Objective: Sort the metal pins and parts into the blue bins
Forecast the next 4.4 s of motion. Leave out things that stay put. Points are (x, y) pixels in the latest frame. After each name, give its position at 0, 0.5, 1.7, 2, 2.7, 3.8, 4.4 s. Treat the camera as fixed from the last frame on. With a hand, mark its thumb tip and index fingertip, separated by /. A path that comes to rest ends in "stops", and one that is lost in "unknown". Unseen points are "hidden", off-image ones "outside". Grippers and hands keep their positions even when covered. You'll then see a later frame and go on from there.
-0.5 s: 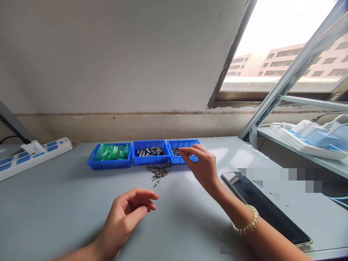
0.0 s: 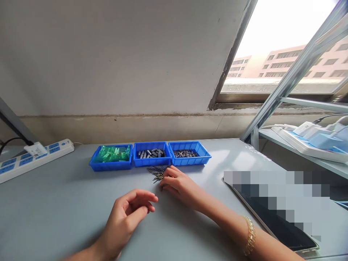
metal pin: (162, 188) (154, 199) (166, 193) (174, 159) hidden hidden hidden
metal pin: hidden hidden hidden hidden (170, 179) hidden (165, 193)
left hand: (150, 207)/(156, 201) (158, 201)/(156, 203) (153, 209)/(161, 202) (152, 208)/(160, 202) (152, 208)/(159, 204) (164, 211)/(166, 210) (153, 211)/(163, 202)
right hand: (163, 185)/(160, 189) (158, 199)/(154, 204) (155, 204)/(160, 199) (179, 161)/(176, 161) (174, 175)/(171, 179) (158, 202)/(153, 207) (156, 201)/(159, 203)

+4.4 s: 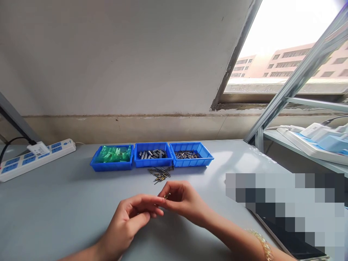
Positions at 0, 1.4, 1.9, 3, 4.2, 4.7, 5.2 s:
metal pin: hidden hidden (157, 204) (160, 195) hidden hidden hidden
metal pin: hidden hidden hidden hidden hidden (177, 178) (169, 199)
left hand: (154, 214)/(164, 205) (153, 217)/(161, 210) (157, 206)/(157, 206) (152, 205)/(157, 197) (147, 208)/(156, 216) (149, 213)/(153, 223) (152, 207)/(154, 212)
right hand: (157, 204)/(159, 205) (179, 175)/(175, 178) (156, 207)/(161, 207) (167, 195)/(166, 198) (186, 175)/(173, 173) (183, 177)/(173, 180) (178, 180)/(175, 186)

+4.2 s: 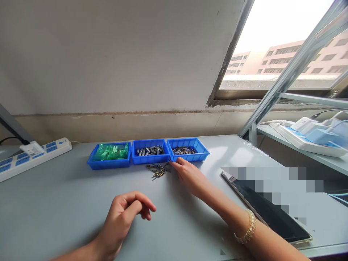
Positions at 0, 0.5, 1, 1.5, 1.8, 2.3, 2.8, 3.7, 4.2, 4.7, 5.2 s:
metal pin: hidden (174, 173) (166, 193) (160, 203) (156, 197) (159, 198) (162, 198) hidden hidden hidden hidden
metal pin: hidden hidden hidden hidden hidden hidden hidden hidden (165, 168) (162, 178) (158, 192)
left hand: (145, 203)/(154, 210) (147, 208)/(151, 217) (149, 202)/(152, 207) (143, 200)/(147, 204) (153, 198)/(153, 197) (164, 209)/(165, 216) (153, 205)/(161, 197) (151, 206)/(158, 199) (149, 197)/(152, 190) (163, 205)/(165, 208) (150, 199)/(155, 193)
right hand: (183, 170)/(170, 169) (180, 173)/(171, 175) (176, 175)/(173, 181) (169, 201)/(167, 207) (161, 198)/(163, 202) (154, 209)/(149, 216) (157, 204)/(157, 204) (169, 170)/(166, 173) (171, 171)/(169, 174) (156, 208)/(154, 213) (163, 191)/(160, 195)

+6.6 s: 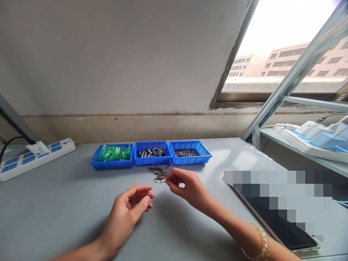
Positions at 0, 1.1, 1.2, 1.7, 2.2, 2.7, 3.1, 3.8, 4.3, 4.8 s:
metal pin: (163, 181) (159, 195) (157, 195) (164, 178) hidden hidden hidden hidden hidden hidden
metal pin: hidden hidden hidden hidden hidden hidden (162, 190) (161, 192) (160, 193) (178, 148)
left hand: (150, 195)/(154, 190) (157, 208)/(158, 195) (154, 205)/(157, 195) (155, 210)/(162, 198) (154, 211)/(162, 203) (154, 211)/(160, 205) (151, 200)/(156, 192) (163, 223)/(172, 200) (154, 214)/(162, 192) (150, 212)/(158, 197)
right hand: (169, 181)/(169, 186) (165, 193)/(167, 200) (164, 195)/(166, 199) (165, 181)/(164, 182) (175, 169)/(165, 167) (181, 175)/(179, 186) (167, 190)/(167, 192) (162, 197)/(160, 207) (161, 197)/(161, 198) (183, 153)/(179, 149)

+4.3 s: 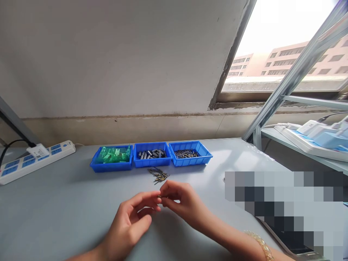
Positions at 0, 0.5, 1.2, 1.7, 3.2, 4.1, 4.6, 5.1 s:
metal pin: (160, 196) (178, 149) hidden hidden hidden hidden hidden hidden
metal pin: hidden hidden (166, 174) (156, 200) hidden hidden hidden hidden
metal pin: hidden hidden hidden (159, 187) (159, 187) (158, 192) (158, 196) (161, 208)
left hand: (154, 217)/(162, 195) (150, 215)/(158, 200) (150, 208)/(156, 200) (155, 202)/(158, 202) (142, 195)/(147, 189) (165, 222)/(171, 212) (150, 199)/(154, 189) unknown
right hand: (161, 200)/(161, 201) (182, 155)/(178, 151) (171, 173)/(170, 178) (159, 198)/(158, 205) (161, 183)/(154, 181) (156, 206)/(152, 210) (165, 196)/(162, 194) (155, 201)/(159, 202)

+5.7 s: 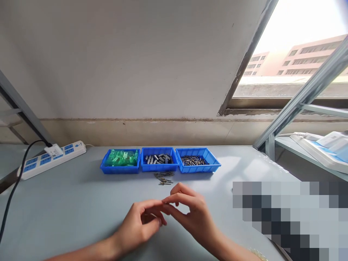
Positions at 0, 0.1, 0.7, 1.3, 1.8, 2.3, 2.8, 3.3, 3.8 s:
metal pin: (163, 203) (165, 199) (176, 179) (185, 164) hidden hidden hidden hidden hidden
metal pin: hidden hidden hidden (163, 183) (168, 199) (167, 194) (175, 174) hidden hidden
metal pin: hidden hidden hidden hidden hidden hidden hidden (161, 180) (163, 193)
left hand: (163, 224)/(171, 211) (167, 234)/(173, 222) (159, 222)/(175, 217) (163, 185)/(164, 189) (171, 204)/(171, 210) (160, 201)/(166, 196) (153, 190)/(163, 182) (153, 185)/(162, 181) (160, 193)/(163, 195)
right hand: (163, 204)/(161, 207) (160, 212)/(158, 216) (161, 211)/(167, 208) (186, 168)/(181, 167) (168, 198)/(166, 203) (169, 199)/(170, 201) (182, 175)/(179, 177) (185, 176)/(179, 176) (169, 196)/(167, 197)

